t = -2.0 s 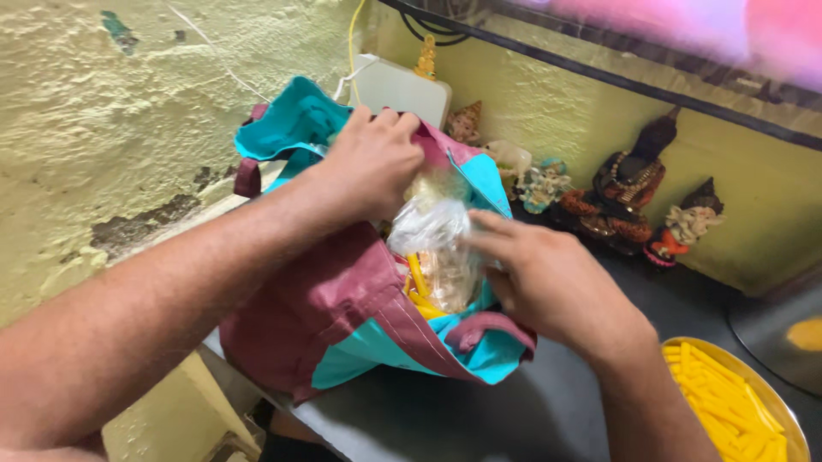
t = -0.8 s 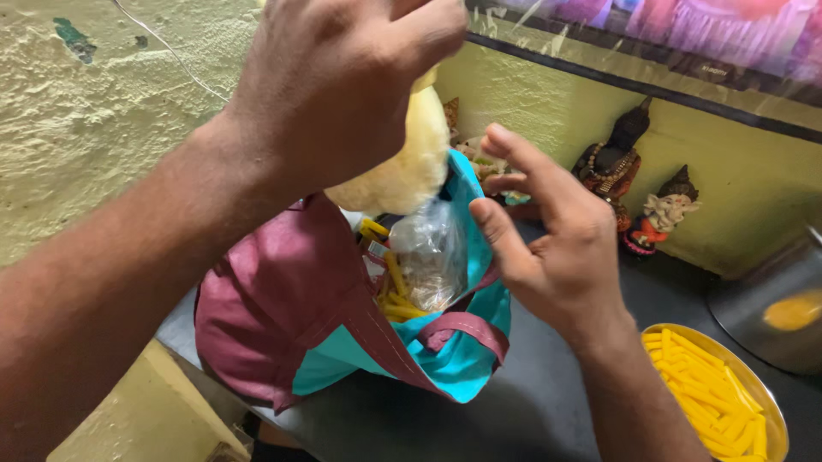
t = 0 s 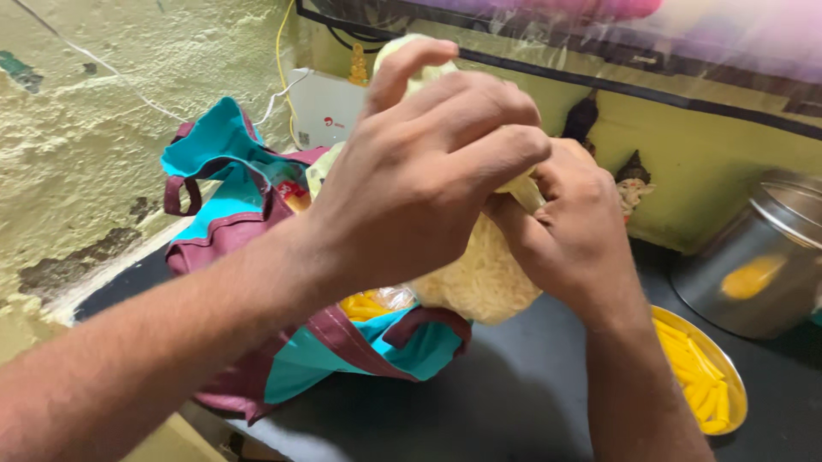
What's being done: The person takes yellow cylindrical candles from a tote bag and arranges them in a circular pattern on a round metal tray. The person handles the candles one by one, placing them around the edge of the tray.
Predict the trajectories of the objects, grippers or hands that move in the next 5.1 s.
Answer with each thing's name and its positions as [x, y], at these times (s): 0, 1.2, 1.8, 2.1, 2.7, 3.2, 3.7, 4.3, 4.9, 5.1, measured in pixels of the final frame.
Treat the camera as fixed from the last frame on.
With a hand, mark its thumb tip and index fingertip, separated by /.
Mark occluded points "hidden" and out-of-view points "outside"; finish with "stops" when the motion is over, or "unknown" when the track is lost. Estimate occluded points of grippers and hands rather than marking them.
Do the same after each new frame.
yellow plastic bag of puffed rice: [475, 263] outside outside outside outside outside outside outside stops
left hand: [505, 168]/[536, 149] outside outside outside outside outside outside outside [573, 414]/[584, 381] [358, 276]/[322, 272]
right hand: [481, 194]/[496, 150] outside outside outside outside outside outside outside [779, 367]/[763, 304] [624, 427]/[590, 344]

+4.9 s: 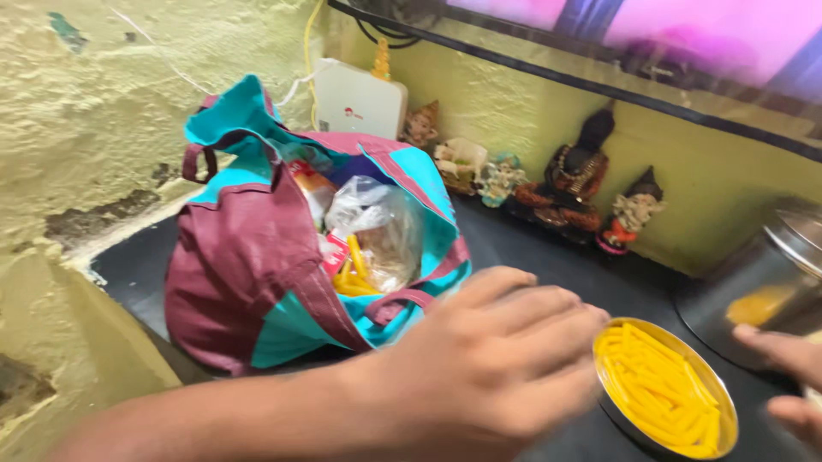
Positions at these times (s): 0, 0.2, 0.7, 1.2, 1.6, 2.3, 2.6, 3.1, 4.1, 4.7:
teal and maroon tote bag: [308, 250] [308, 250] [320, 275] [306, 289] [313, 291] [292, 290] [284, 287] [316, 278] [385, 255] [385, 255]
small clear plastic packet: [360, 203] [358, 200] [355, 195] [352, 192] [357, 182] hidden hidden hidden hidden hidden
yellow cylindrical candle: hidden hidden hidden hidden hidden hidden hidden [401, 189] outside [719, 328]
yellow cylindrical candle: hidden hidden hidden hidden hidden hidden hidden [392, 198] outside [787, 254]
left hand: [559, 400]/[572, 370] [375, 262]/[342, 255] [336, 209]/[352, 191] [332, 214]/[362, 179] [317, 221]/[325, 218] [327, 225]/[329, 218] [335, 221]/[332, 217] [340, 212]/[367, 180] outside [746, 256]/[760, 243]
right hand: [757, 393]/[747, 332] [605, 431]/[580, 350] [402, 260]/[352, 221] [410, 259]/[389, 176] [416, 267]/[377, 175] [402, 266]/[373, 225] [405, 270]/[380, 235] [437, 285]/[413, 247] outside [732, 344]/[717, 315]

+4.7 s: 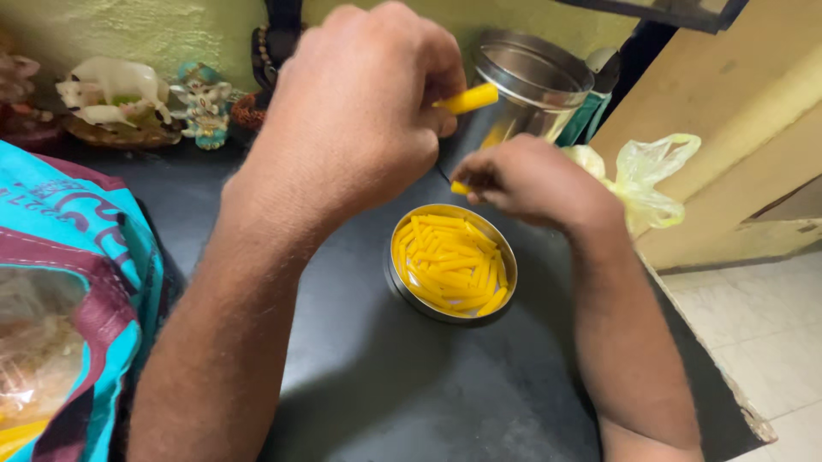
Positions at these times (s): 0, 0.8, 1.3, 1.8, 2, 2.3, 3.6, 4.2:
yellow cylindrical candle: [460, 187] [488, 229] [464, 228] [460, 190] [459, 188] [461, 183] [481, 231] [485, 232]
yellow cylindrical candle: [469, 99] [436, 123] [440, 123] [430, 123] [432, 141] [430, 158] [447, 187] [447, 193]
left hand: [437, 118]/[442, 95] [397, 138]/[415, 119] [397, 139]/[418, 120] [394, 141]/[410, 123] [399, 153]/[412, 138] [408, 163]/[420, 146] [420, 188]/[434, 171] [413, 191]/[429, 187]
right hand: [474, 198]/[454, 176] [482, 227]/[475, 209] [451, 227]/[448, 210] [482, 198]/[468, 202] [486, 197]/[467, 204] [488, 196]/[475, 197] [460, 224]/[466, 207] [487, 239]/[492, 220]

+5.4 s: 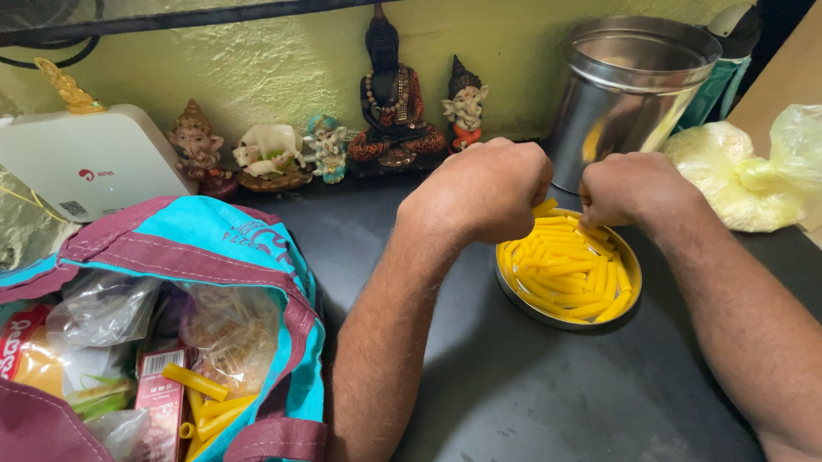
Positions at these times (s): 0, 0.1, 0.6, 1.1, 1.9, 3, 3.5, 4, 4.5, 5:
yellow cylindrical candle: [545, 207] [543, 206] [528, 216] [510, 242] [509, 241] hidden hidden hidden hidden hidden
yellow cylindrical candle: hidden hidden hidden [519, 212] [521, 216] [524, 216] [514, 240] [510, 254] [525, 244] [525, 241]
left hand: [510, 208]/[530, 197] [510, 208]/[530, 197] [510, 222]/[521, 206] [496, 217]/[493, 196] [491, 217]/[495, 208] [504, 231]/[506, 228] [503, 233]/[498, 225] [502, 237]/[499, 224] [512, 252]/[499, 231] [511, 255]/[497, 232]
right hand: [586, 231]/[593, 206] [585, 218]/[599, 202] [541, 219]/[539, 199] [541, 253]/[511, 245] [529, 244]/[507, 219] [533, 218]/[535, 209] [527, 245]/[515, 235] [513, 256]/[510, 250] [521, 275]/[513, 259] [515, 278]/[517, 257]

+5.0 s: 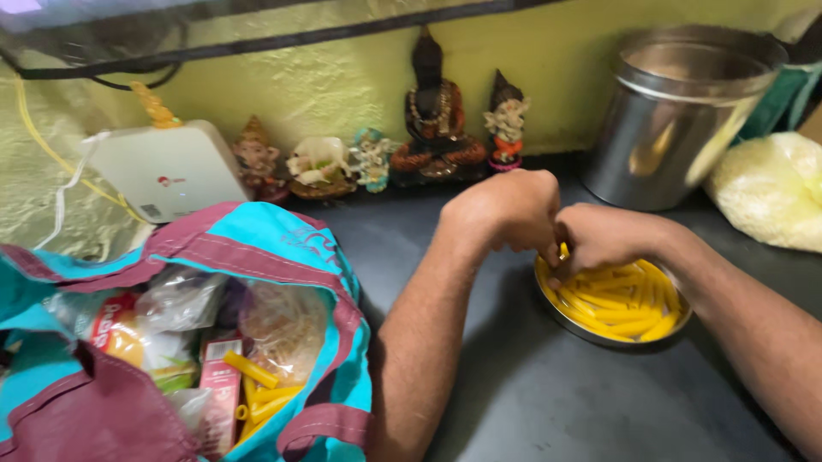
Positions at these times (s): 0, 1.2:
left hand: [549, 265]/[534, 241] [581, 225]/[569, 214]
right hand: [552, 288]/[554, 267] [627, 241]/[591, 203]

